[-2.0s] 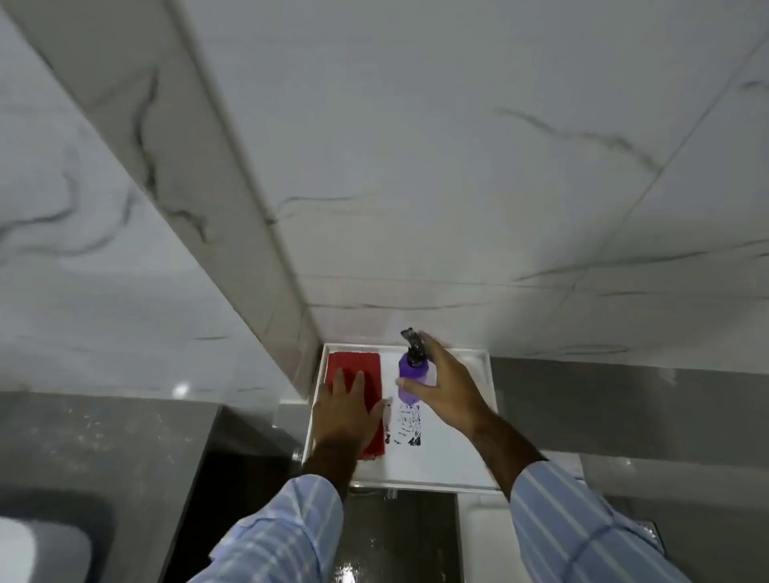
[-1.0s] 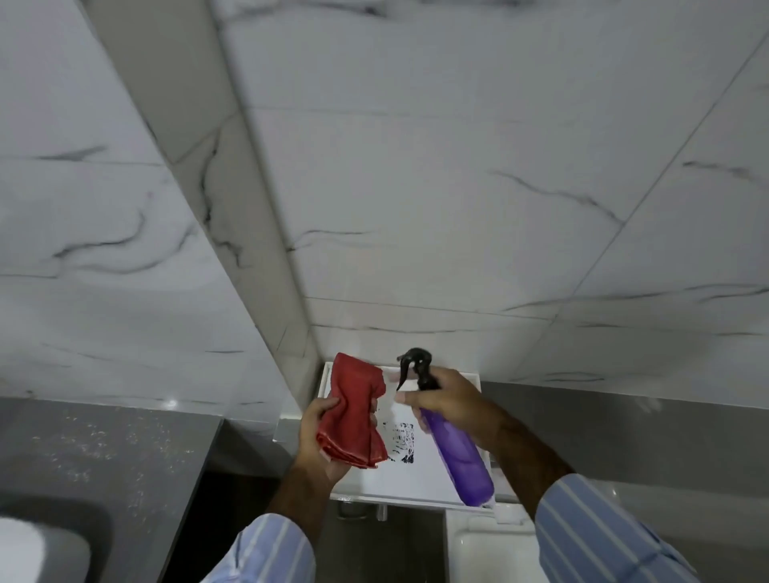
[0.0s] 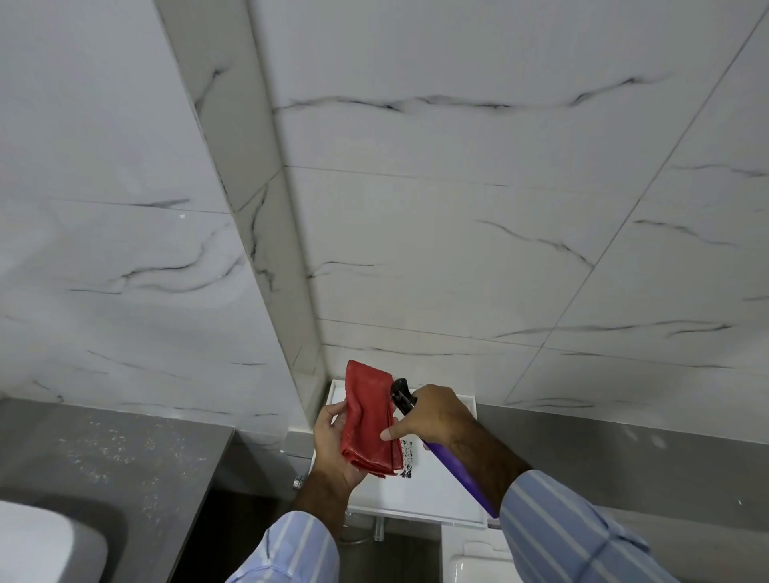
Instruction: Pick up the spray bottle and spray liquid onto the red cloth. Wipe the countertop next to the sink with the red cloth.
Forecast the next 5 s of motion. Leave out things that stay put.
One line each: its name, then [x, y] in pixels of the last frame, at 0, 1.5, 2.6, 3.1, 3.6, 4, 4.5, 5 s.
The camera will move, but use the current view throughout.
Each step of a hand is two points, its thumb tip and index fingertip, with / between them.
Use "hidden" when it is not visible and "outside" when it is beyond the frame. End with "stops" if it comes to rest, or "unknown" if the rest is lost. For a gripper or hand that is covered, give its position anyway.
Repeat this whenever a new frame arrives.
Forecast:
red cloth: [370, 418] [343, 439] [67, 434] [61, 428] [64, 454] [27, 463] [97, 440] [37, 446]
purple spray bottle: [445, 454] [416, 415] hidden hidden hidden hidden hidden hidden
left hand: [357, 402]/[378, 399] [334, 426]/[359, 423] [19, 471]/[25, 461] [23, 429]/[31, 419] outside outside outside outside
right hand: [378, 442]/[410, 423] [398, 395]/[405, 389] [110, 410]/[110, 391] [99, 448]/[92, 433] [83, 455]/[74, 442] [9, 491]/[3, 476] [83, 459]/[91, 430] [26, 467]/[17, 444]

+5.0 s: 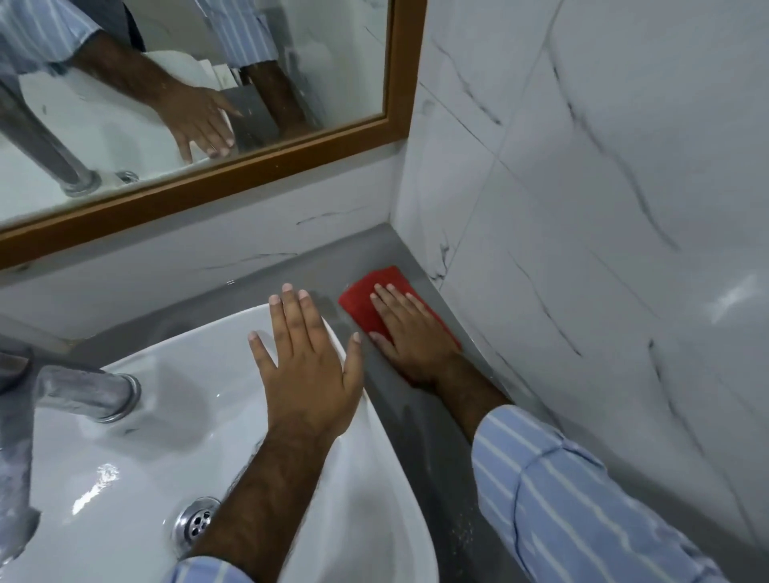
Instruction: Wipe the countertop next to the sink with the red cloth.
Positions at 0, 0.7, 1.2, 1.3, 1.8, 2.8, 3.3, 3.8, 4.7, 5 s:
red cloth: [394, 315] [418, 361] [538, 510] [529, 502] [551, 543] [487, 565] outside outside outside outside
left hand: [355, 334]/[304, 294] [353, 334]/[300, 294] [352, 339]/[297, 301] [350, 339]/[296, 302] [348, 336]/[295, 301] outside outside outside outside outside
right hand: [376, 332]/[381, 295] [396, 378]/[405, 336] [509, 517]/[534, 475] [493, 495]/[524, 458] [518, 546]/[545, 499] [447, 557]/[472, 501] outside outside outside outside

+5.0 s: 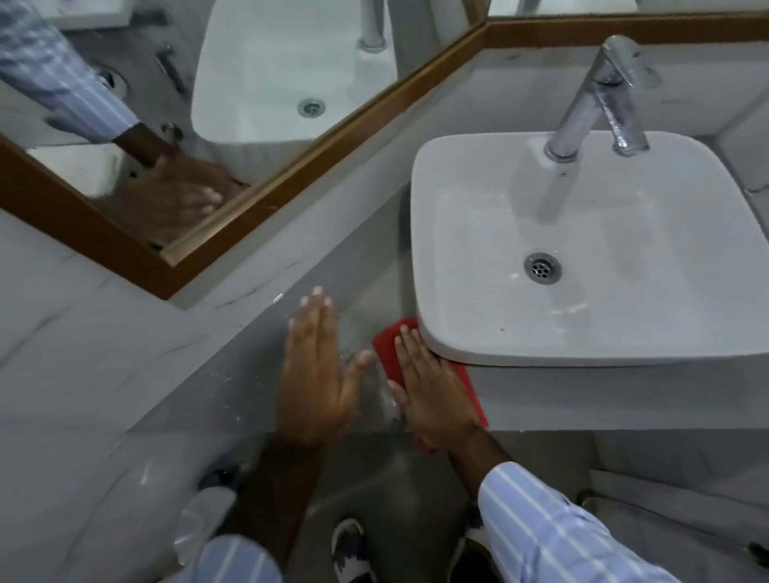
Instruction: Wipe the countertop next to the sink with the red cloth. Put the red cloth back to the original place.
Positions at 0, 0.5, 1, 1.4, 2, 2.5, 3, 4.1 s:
red cloth: [427, 379] [402, 360] [354, 300] [360, 337] [296, 357] [340, 362] [388, 372] [355, 402]
left hand: [364, 347]/[327, 300] [157, 337]/[48, 303] [162, 331]/[49, 303] [146, 343]/[42, 308] [107, 366]/outside [109, 364]/outside [107, 365]/outside [313, 393]/[305, 398]
right hand: [392, 379]/[402, 338] [371, 356]/[389, 319] [320, 291]/[341, 260] [328, 334]/[342, 296] [254, 358]/[270, 316] [300, 361]/[319, 322] [353, 366]/[379, 332] [390, 429]/[399, 438]

